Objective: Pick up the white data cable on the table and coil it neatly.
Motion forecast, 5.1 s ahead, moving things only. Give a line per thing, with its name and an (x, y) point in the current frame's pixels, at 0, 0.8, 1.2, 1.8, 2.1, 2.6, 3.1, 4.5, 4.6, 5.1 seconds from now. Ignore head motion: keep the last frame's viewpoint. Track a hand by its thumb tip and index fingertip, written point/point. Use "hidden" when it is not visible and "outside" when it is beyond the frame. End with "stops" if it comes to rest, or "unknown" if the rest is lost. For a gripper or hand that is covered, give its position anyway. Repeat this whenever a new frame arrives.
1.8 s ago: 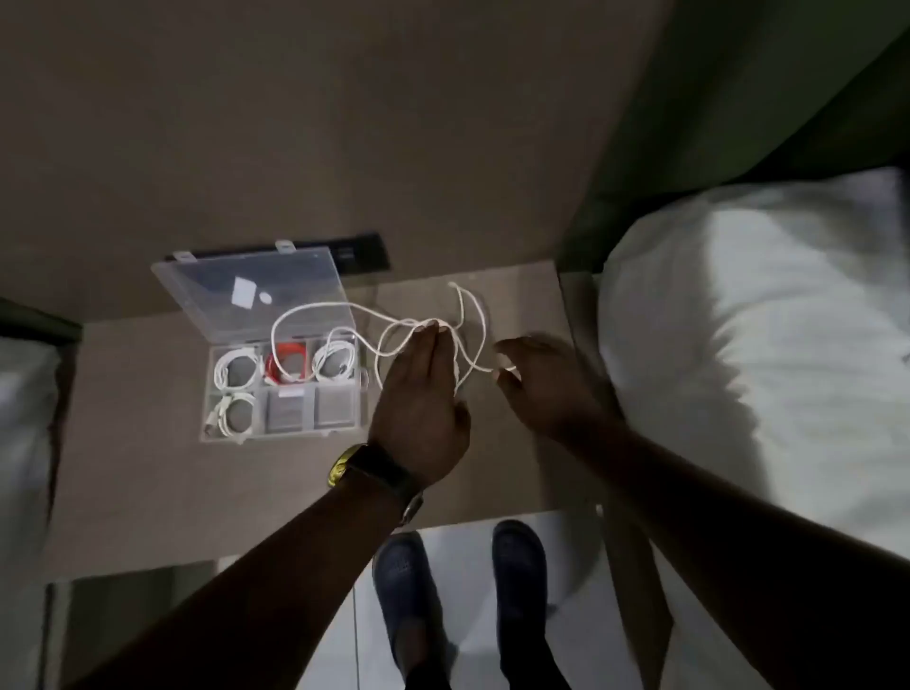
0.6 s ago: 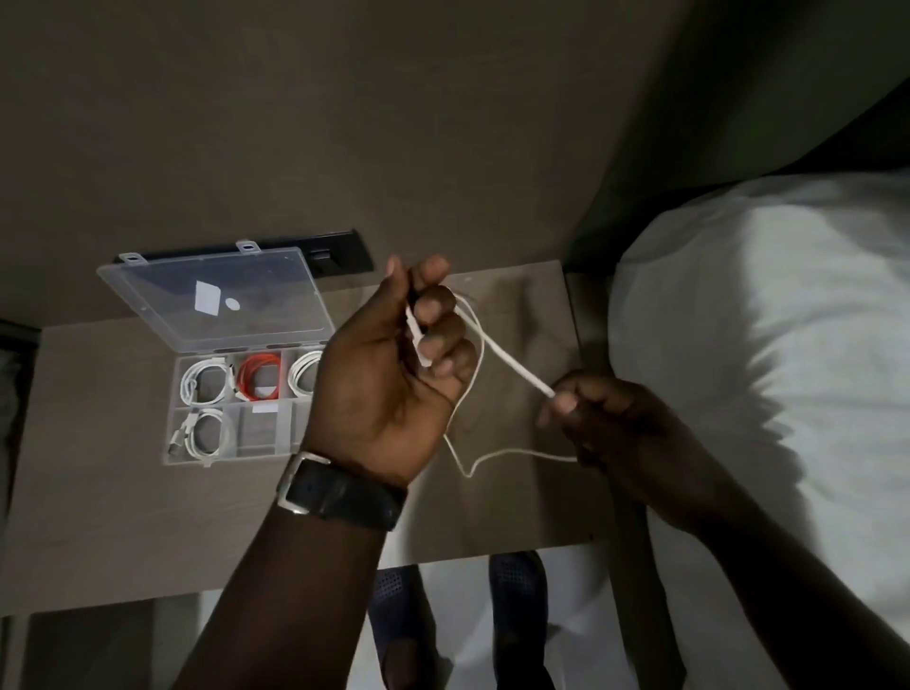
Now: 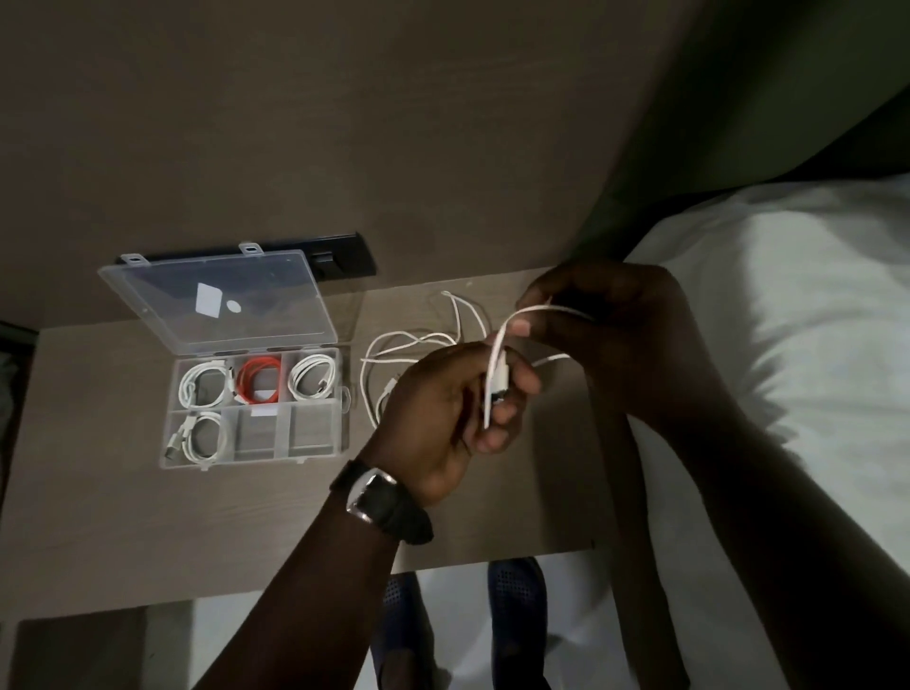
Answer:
white data cable: (500, 341) (464, 385) (389, 347) (371, 335) (257, 320) (348, 354) (296, 398) (320, 467) (321, 446) (293, 428)
left hand: (503, 348)/(534, 371) (457, 366)/(476, 407) (277, 278)/(274, 281) (315, 300)/(323, 325) (216, 247)/(256, 266) (272, 297)/(274, 362) (245, 341)/(284, 355) (347, 468)/(366, 478) (347, 467)/(356, 447) (272, 441)/(276, 413)
right hand: (516, 315)/(522, 316) (467, 376)/(473, 380) (421, 381)/(399, 404) (396, 321)/(387, 329) (369, 403)/(374, 414) (357, 378)/(333, 385) (324, 420)/(338, 400) (353, 487)/(356, 491) (352, 452)/(364, 460) (306, 425)/(317, 425)

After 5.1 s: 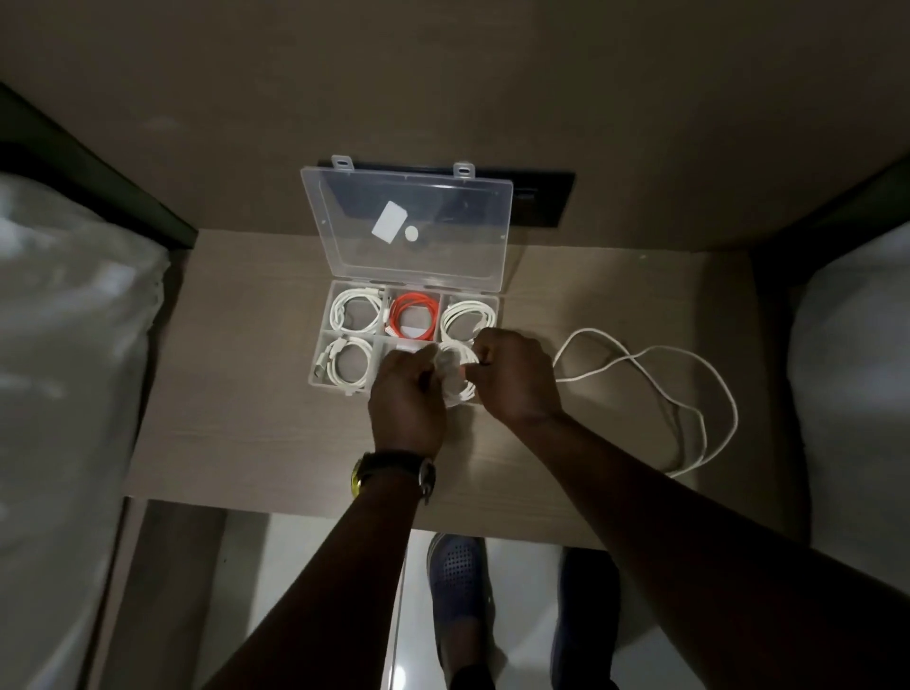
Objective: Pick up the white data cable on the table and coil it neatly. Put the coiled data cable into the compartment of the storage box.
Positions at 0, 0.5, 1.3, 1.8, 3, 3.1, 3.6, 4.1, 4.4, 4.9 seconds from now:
white data cable: (657, 384) (657, 384) (657, 384) (657, 384) (657, 384) (662, 392) (671, 389) (684, 364) (702, 347) (646, 380)
left hand: (432, 379)/(438, 351) (438, 365)/(448, 368) (435, 392)/(450, 390) (432, 387)/(444, 376) (500, 433)/(513, 425) (525, 454)/(540, 446) (597, 460)/(614, 441) (607, 417)/(616, 417) (670, 396)/(700, 405) (588, 310)/(612, 293)
right hand: (466, 370)/(483, 371) (470, 372)/(477, 374) (467, 378)/(467, 379) (469, 388)/(468, 369) (690, 483)/(663, 454) (673, 507)/(656, 468) (648, 492)/(638, 464) (687, 443)/(687, 441) (671, 404)/(653, 405) (652, 446)/(626, 426)

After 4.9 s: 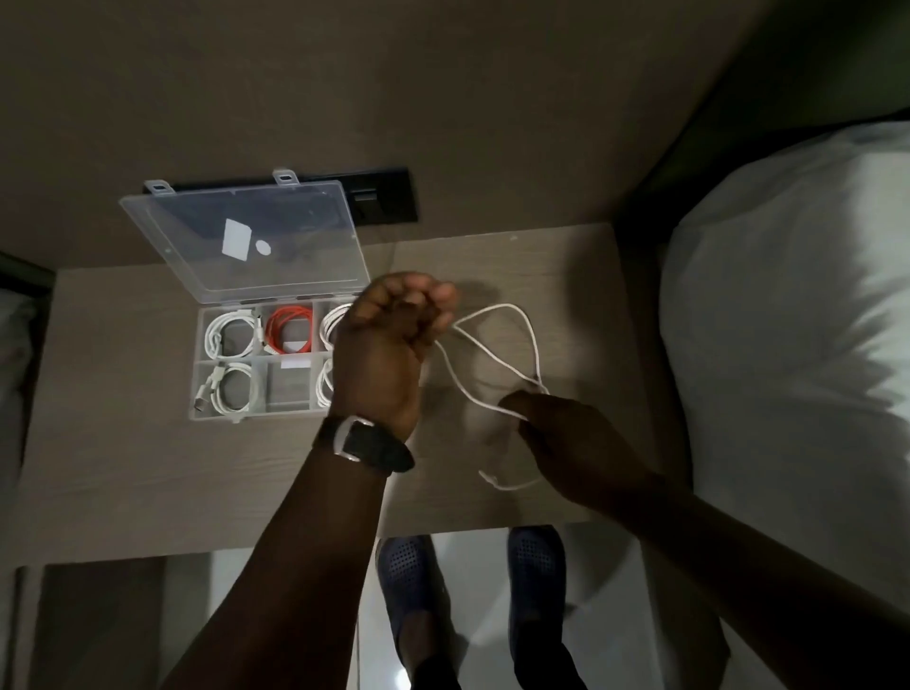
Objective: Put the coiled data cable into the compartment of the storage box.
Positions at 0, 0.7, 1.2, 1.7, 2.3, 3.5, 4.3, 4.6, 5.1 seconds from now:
white data cable: (491, 363) (489, 351) (514, 389) (493, 358) (501, 379) (476, 296) (430, 349) (490, 347) (459, 350)
left hand: (421, 305)/(432, 286) (431, 323)/(443, 313) (480, 347)/(481, 381) (432, 317)/(439, 321) (421, 295)/(439, 289) (431, 301)/(456, 348) (373, 245)/(397, 236) (478, 336)/(489, 383) (437, 304)/(420, 344)
right hand: (517, 424)/(496, 407) (521, 384)/(518, 385) (494, 365)/(492, 358) (498, 364)/(492, 348) (510, 344)/(483, 363) (564, 263)/(603, 175) (479, 400)/(474, 407) (493, 341)/(504, 338) (549, 281)/(502, 349)

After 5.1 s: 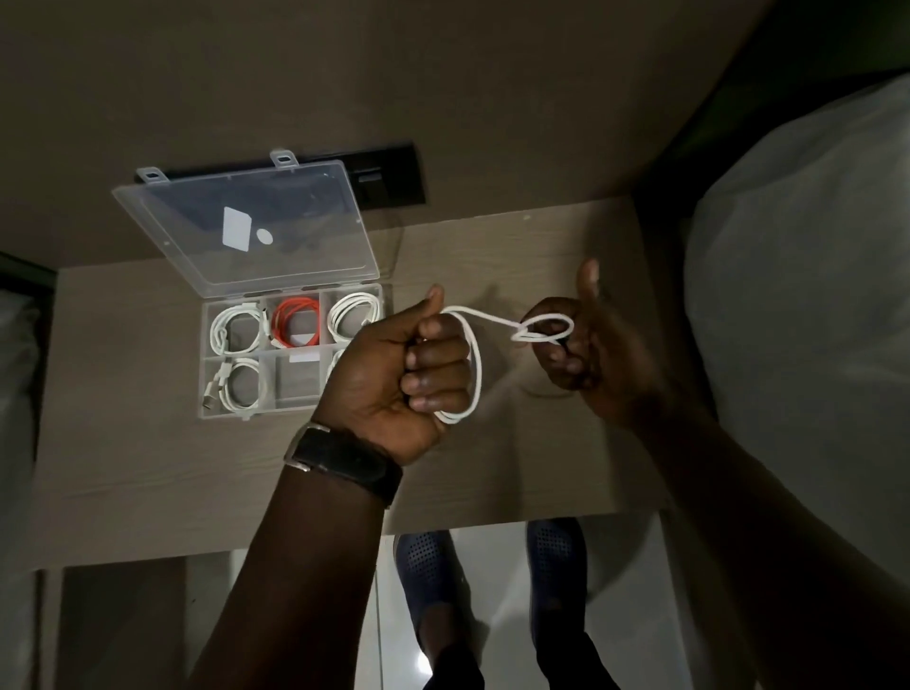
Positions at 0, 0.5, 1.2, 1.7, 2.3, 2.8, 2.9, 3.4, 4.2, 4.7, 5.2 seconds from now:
white data cable: (476, 339) (468, 342) (413, 350) (408, 328) (380, 335) (499, 361) (478, 358) (449, 360) (455, 389) (450, 400) (434, 369)
left hand: (451, 289)/(435, 334) (416, 305)/(407, 349) (316, 325)/(326, 353) (323, 323)/(326, 354) (338, 284)/(349, 273) (471, 308)/(511, 373) (443, 308)/(461, 330) (458, 334)/(461, 360) (398, 331)/(426, 365) (426, 334)/(446, 372) (421, 337)/(442, 377)
right hand: (573, 260)/(522, 336) (539, 283)/(521, 326) (523, 348)/(542, 394) (630, 271)/(610, 316) (492, 443)/(488, 447) (502, 296)/(514, 309) (495, 313)/(503, 334) (475, 423)/(465, 436) (454, 411)/(439, 404) (460, 406)/(438, 403) (448, 371)/(439, 381)

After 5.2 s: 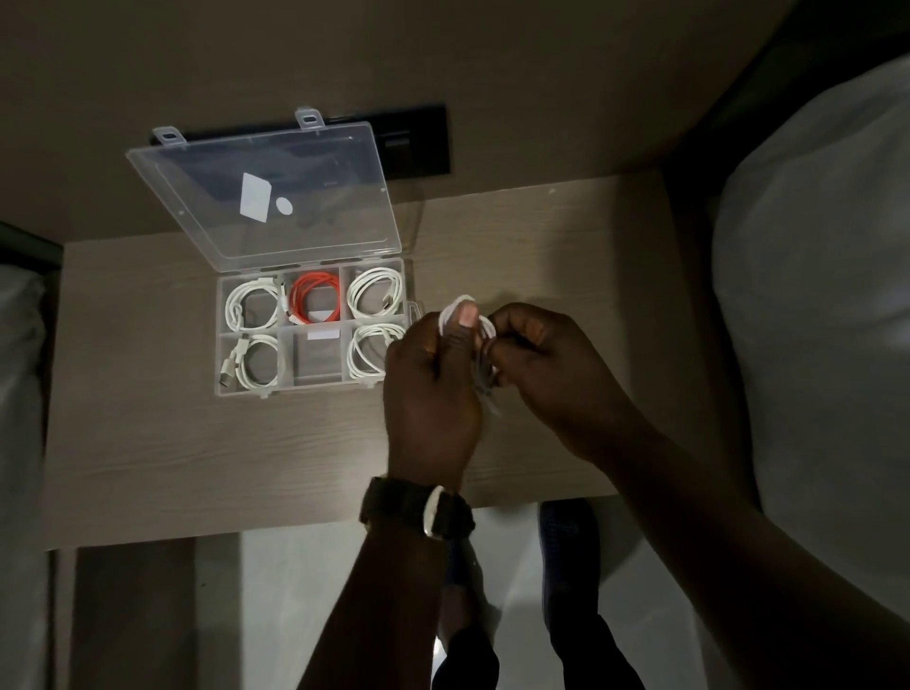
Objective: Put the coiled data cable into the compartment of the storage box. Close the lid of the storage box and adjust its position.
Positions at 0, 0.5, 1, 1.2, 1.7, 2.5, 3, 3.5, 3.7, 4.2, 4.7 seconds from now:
white data cable: (472, 339) (447, 369) (369, 373) (301, 357) (271, 356) (294, 364) (296, 365) (292, 367) (284, 372) stops
clear plastic storage box with lid: (309, 296) (309, 296) (309, 296) (309, 296) (309, 296) (309, 296) (309, 296) (309, 296) (309, 296) (284, 335) (318, 338)
left hand: (462, 302)/(481, 346) (430, 331)/(457, 337) (361, 356)/(388, 363) (301, 358)/(318, 357) (276, 364)/(269, 369) (294, 356)/(288, 357) (289, 354)/(283, 344) (289, 356)/(287, 356) (274, 350)/(268, 348) (133, 305)/(197, 287) (290, 416)/(258, 344)
right hand: (483, 342)/(474, 353) (468, 370)/(454, 341) (392, 363)/(398, 366) (344, 353)/(352, 336) (308, 336)/(315, 334) (325, 352)/(340, 350) (326, 347)/(334, 335) (336, 358)/(329, 346) (388, 258)/(380, 255) (355, 290)/(361, 295) (380, 392)/(389, 356)

